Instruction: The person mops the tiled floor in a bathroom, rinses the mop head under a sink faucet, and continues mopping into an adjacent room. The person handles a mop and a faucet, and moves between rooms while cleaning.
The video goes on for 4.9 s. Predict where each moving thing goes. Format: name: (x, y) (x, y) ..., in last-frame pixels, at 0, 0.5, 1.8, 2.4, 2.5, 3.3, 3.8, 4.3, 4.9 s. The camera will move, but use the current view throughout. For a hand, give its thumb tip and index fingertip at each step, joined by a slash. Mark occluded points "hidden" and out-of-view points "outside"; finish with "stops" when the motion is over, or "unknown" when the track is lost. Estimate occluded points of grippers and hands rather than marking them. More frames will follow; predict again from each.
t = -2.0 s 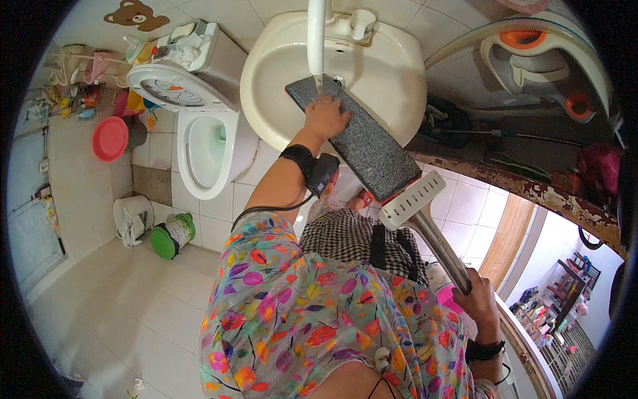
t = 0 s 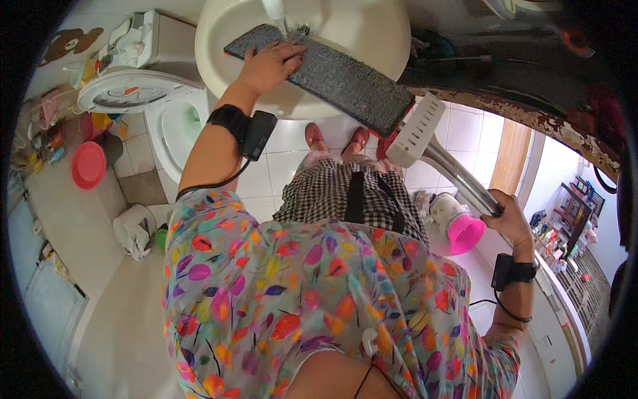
flat mop with gray pad and metal handle: (424, 143) (433, 145) (428, 133) (458, 128) (460, 127) (442, 160) (407, 153) (396, 126) (357, 100)
left hand: (301, 63)/(303, 51) (314, 60)/(314, 46) (353, 92)/(346, 64) (311, 51)/(296, 41) (334, 52)/(311, 34) (327, 61)/(322, 50) (254, 45)/(234, 39) (240, 30)/(199, 30) (326, 91)/(327, 66)
right hand: (483, 221)/(484, 202) (487, 226)/(490, 210) (490, 221)/(490, 202) (539, 242)/(549, 206) (542, 244)/(553, 205) (505, 266)/(512, 234) (458, 230)/(462, 203) (442, 196)/(444, 172) (418, 168)/(414, 148)

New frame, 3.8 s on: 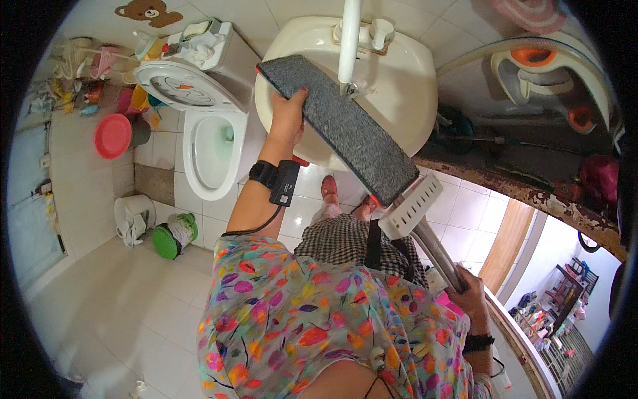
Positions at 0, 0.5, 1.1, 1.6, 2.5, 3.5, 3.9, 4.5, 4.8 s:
flat mop with gray pad and metal handle: (414, 214) (409, 190) (381, 162) (372, 151) (372, 166) (377, 169) (376, 173) (390, 160) (406, 174)
left hand: (311, 91)/(293, 79) (304, 75)/(268, 60) (359, 149)/(365, 127) (351, 127)/(359, 114) (346, 119)/(353, 105) (345, 110)/(344, 95) (332, 103)/(330, 89) (378, 136)/(389, 123) (324, 95)/(330, 74)
right hand: (446, 291)/(454, 268) (436, 259)/(442, 239) (420, 232)/(420, 214) (413, 218)/(414, 200) (414, 231)/(415, 214) (417, 234)/(416, 216) (417, 237)/(416, 218) (429, 226)/(432, 207) (443, 236)/(447, 215)

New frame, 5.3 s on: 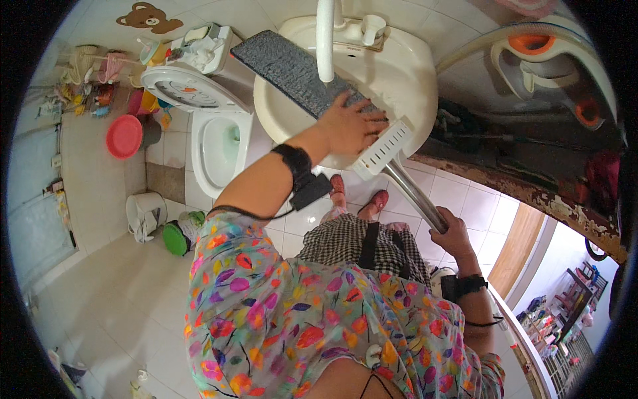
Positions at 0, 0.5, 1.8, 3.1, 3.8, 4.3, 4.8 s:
flat mop with gray pad and metal handle: (390, 163) (380, 159) (441, 195) (462, 223) (477, 211) (496, 236) (489, 246)
left hand: (372, 142)/(384, 125) (368, 132)/(378, 120) (401, 178)/(415, 155) (349, 110)/(346, 99) (411, 179)/(411, 171) (491, 229)/(504, 230) (456, 217)/(480, 217)
right hand: (432, 232)/(436, 211) (428, 226)/(429, 206) (490, 274)/(496, 251) (506, 323)/(519, 291) (527, 274)/(529, 250) (555, 345)/(579, 331) (556, 360)/(560, 358)

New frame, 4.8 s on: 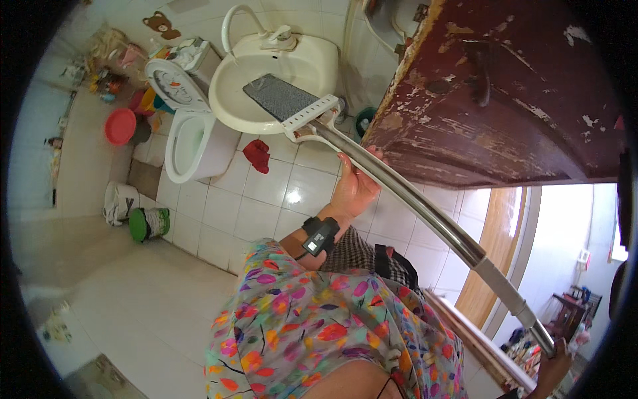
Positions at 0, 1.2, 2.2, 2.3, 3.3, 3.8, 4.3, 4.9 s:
flat mop with gray pad and metal handle: (384, 175) (380, 161) (350, 152) (347, 154) (374, 165) (351, 153) (362, 165) (364, 157)
left hand: (345, 153)/(370, 150) (260, 99)/(269, 96) (301, 124)/(328, 122) (293, 122)/(320, 122) (276, 99)/(286, 97) (299, 116)/(321, 118) (266, 109)/(277, 102) (290, 103)/(303, 100)
right hand: (554, 351)/(560, 345) (575, 334)/(582, 324) (467, 287)/(479, 288) (469, 287)/(480, 288) (529, 337)/(537, 335) (461, 277)/(473, 280) (527, 308)/(532, 308) (506, 308)/(517, 306)

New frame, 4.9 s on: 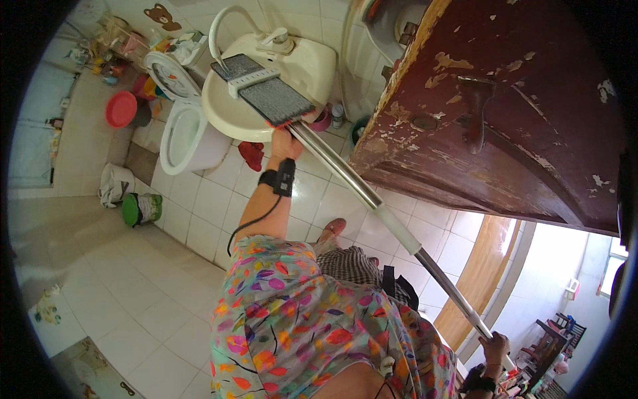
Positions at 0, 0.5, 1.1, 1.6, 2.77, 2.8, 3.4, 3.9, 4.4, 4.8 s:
flat mop with gray pad and metal handle: (351, 179) (339, 176) (328, 183) (336, 181) (374, 201) (373, 199) (337, 175) (340, 177) (352, 182) (354, 176)
left hand: (281, 113)/(295, 110) (285, 134)/(303, 143) (286, 67)/(276, 53) (274, 86)/(267, 79) (245, 103)/(256, 96) (240, 100)/(250, 93) (254, 114)/(272, 114) (276, 129)/(300, 129) (229, 91)/(249, 83) (241, 91)/(261, 84)
right hand: (479, 341)/(490, 341) (463, 325)/(473, 326) (467, 339)/(475, 339) (472, 340)/(479, 339) (537, 388)/(541, 382) (539, 388)/(542, 382) (489, 319)/(491, 321) (479, 306)/(484, 307) (534, 360)/(538, 357) (519, 352)/(521, 352)

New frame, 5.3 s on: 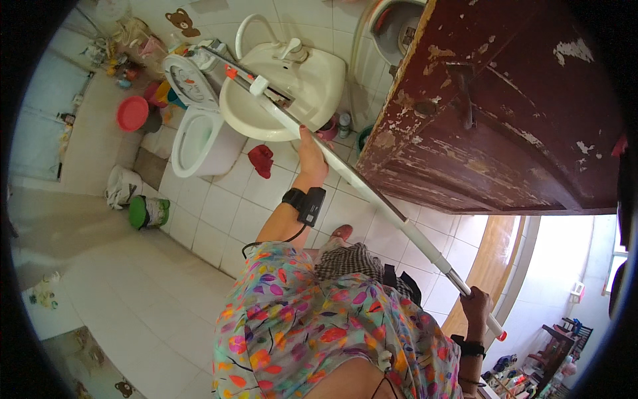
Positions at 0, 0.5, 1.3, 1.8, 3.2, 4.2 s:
flat mop with gray pad and metal handle: (351, 177) (355, 178) (364, 210) (344, 255) (298, 222) (311, 207)
left hand: (300, 126)/(317, 130) (330, 130)/(324, 143) (339, 180)/(347, 189) (313, 233)/(320, 235) (326, 232)/(326, 226) (324, 206)/(331, 211)
right hand: (464, 296)/(470, 299) (448, 313)/(456, 315) (497, 323)/(501, 323) (467, 290)/(474, 290) (401, 279)/(399, 254) (449, 241)/(422, 204)

